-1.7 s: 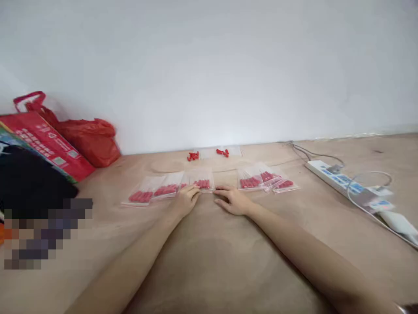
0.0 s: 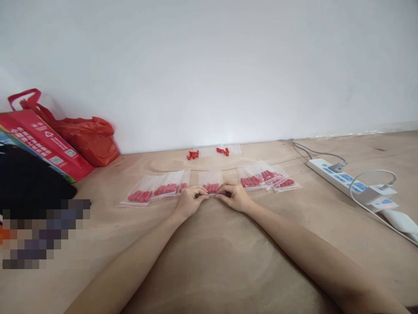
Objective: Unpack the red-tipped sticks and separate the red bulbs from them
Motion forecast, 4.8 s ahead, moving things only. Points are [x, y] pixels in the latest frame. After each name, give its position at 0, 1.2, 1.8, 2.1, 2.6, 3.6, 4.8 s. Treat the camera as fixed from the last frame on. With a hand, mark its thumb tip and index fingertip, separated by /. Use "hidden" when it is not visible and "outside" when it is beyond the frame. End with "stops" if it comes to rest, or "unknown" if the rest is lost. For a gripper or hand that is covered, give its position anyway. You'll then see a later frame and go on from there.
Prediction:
clear zip bag of red-tipped sticks: [211, 182] [209, 181] [207, 182] [207, 183] [207, 183] [216, 188] [217, 193]
left hand: [208, 194]/[208, 198] [212, 193]/[215, 196] [214, 191]/[215, 196] [212, 191]/[212, 195] [212, 191]/[212, 196] [214, 198]/[217, 193] [210, 197]/[211, 189]
right hand: [217, 196]/[217, 196] [215, 188]/[224, 184] [213, 192]/[221, 180] [212, 194]/[219, 181] [213, 196]/[217, 181] [234, 184]/[233, 182] [225, 196]/[225, 191]

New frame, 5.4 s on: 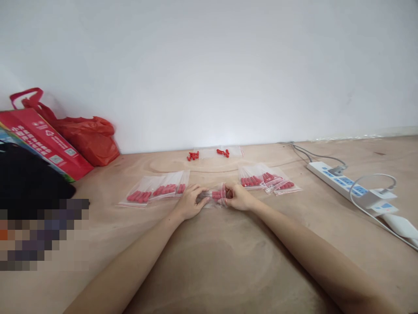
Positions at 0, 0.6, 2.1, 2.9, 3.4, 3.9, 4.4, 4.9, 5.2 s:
clear zip bag of red-tipped sticks: [215, 195] [218, 196] [217, 208] [213, 211] [216, 212] [220, 215] [218, 214] [215, 217] [208, 225]
bunch of red-tipped sticks: [221, 194] [227, 189] [232, 187] [227, 189] stops
bunch of red-tipped sticks: hidden [217, 198] [217, 198] [221, 205] [222, 199] [233, 197] [242, 174] [225, 187] [226, 189]
left hand: [209, 198]/[210, 193] [207, 200]/[208, 192] [205, 203]/[208, 193] [207, 208]/[210, 193] [207, 209]/[210, 193] [208, 212]/[216, 198] [210, 217]/[216, 202] [207, 208]/[207, 205] [206, 212]/[201, 207]
right hand: [220, 204]/[222, 198] [232, 183]/[235, 184] [230, 200]/[228, 197] [224, 214]/[223, 210] [225, 203]/[222, 201] [232, 194]/[233, 190] [247, 169]/[247, 165] [228, 190]/[217, 188] [224, 195]/[217, 190]

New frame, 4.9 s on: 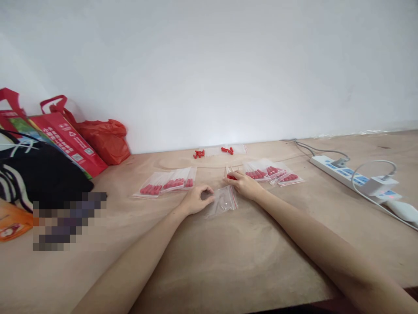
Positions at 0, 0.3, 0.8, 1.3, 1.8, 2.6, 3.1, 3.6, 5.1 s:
clear zip bag of red-tipped sticks: [223, 200] [216, 208] [178, 194] [150, 184] [155, 188] stops
clear zip bag of red-tipped sticks: [176, 180] [176, 180] [176, 180] [176, 180] [178, 178] [213, 184] [213, 184] [214, 183] [220, 204]
bunch of red-tipped sticks: [231, 174] [232, 174] [245, 178] stops
right hand: [233, 182]/[223, 181] [230, 187]/[223, 183] [230, 186]/[227, 183] [229, 189]/[226, 186] [241, 184]/[239, 181] [240, 188]/[238, 182] [228, 198]/[225, 195] [226, 196]/[223, 197] [239, 204]/[238, 206]

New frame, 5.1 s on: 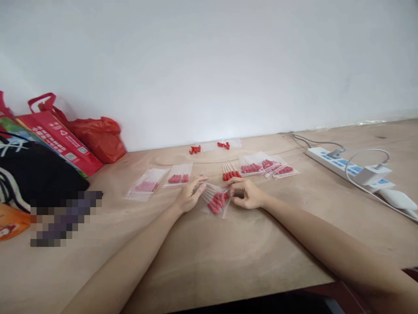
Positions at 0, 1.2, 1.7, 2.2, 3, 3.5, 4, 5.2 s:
bunch of red-tipped sticks: hidden hidden [219, 197] [221, 193] [227, 192] [229, 192] [243, 180] [234, 174]
left hand: [205, 186]/[209, 179] [211, 207]/[213, 193] [212, 208]/[214, 192] [212, 207]/[213, 192] [211, 207]/[212, 191] [212, 206]/[212, 192] [210, 206]/[211, 191] [206, 209]/[209, 192]
right hand: [233, 198]/[232, 200] [223, 200]/[224, 199] [224, 201]/[225, 198] [225, 197]/[228, 192] [231, 198]/[230, 189] [234, 199]/[230, 189] [246, 176]/[246, 173] [236, 176]/[237, 174]

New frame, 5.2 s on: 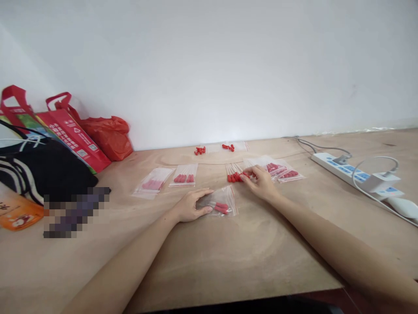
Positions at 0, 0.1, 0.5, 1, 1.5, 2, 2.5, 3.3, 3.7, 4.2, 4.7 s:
clear zip bag of red-tipped sticks: [220, 202] [220, 203] [218, 204] [219, 202] [216, 206] [219, 208] [213, 209] [149, 184] [138, 191] stops
clear zip bag of red-tipped sticks: [185, 175] [185, 175] [185, 175] [185, 175] [185, 175] [185, 175] [185, 175] [185, 175] [185, 175] [196, 181] [205, 188]
bunch of red-tipped sticks: [219, 207] [219, 207] [219, 207] [228, 200] [250, 175] [231, 170] [236, 171] [244, 173] stops
left hand: [211, 209]/[214, 192] [211, 209]/[214, 192] [213, 208]/[215, 192] [213, 206]/[215, 192] [206, 206]/[215, 190] [220, 218]/[226, 201] [207, 201]/[204, 196] [144, 179]/[132, 177] [171, 190]/[180, 183] [197, 193]/[199, 196] [214, 201]/[214, 206]
right hand: [241, 178]/[242, 176] [237, 189]/[238, 190] [226, 211]/[221, 204] [227, 205]/[224, 202] [255, 170]/[255, 168] [230, 172]/[222, 170] [222, 183]/[220, 182] [238, 192]/[232, 190] [242, 194]/[236, 193] [240, 196]/[235, 195] [229, 200]/[225, 199]

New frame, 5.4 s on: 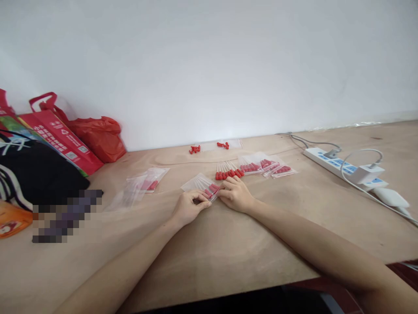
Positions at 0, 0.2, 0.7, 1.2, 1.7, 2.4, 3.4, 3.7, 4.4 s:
clear zip bag of red-tipped sticks: [202, 187] [202, 187] [200, 188] [208, 196] [214, 205] stops
bunch of red-tipped sticks: hidden hidden hidden hidden hidden hidden [221, 198] [223, 199] [236, 196]
left hand: [210, 202]/[209, 204] [212, 198]/[212, 198] [211, 197]/[212, 202] [201, 189]/[204, 192] [209, 212]/[212, 197] [210, 207]/[211, 196] [210, 205]/[211, 196] [211, 204]/[211, 197] [205, 206]/[205, 197]
right hand: [219, 193]/[217, 196] [217, 194]/[217, 197] [215, 198]/[216, 200] [221, 202]/[220, 205] [230, 199]/[229, 199] [225, 200]/[220, 198] [227, 205]/[223, 200] [225, 204]/[225, 201] [239, 203]/[240, 196]

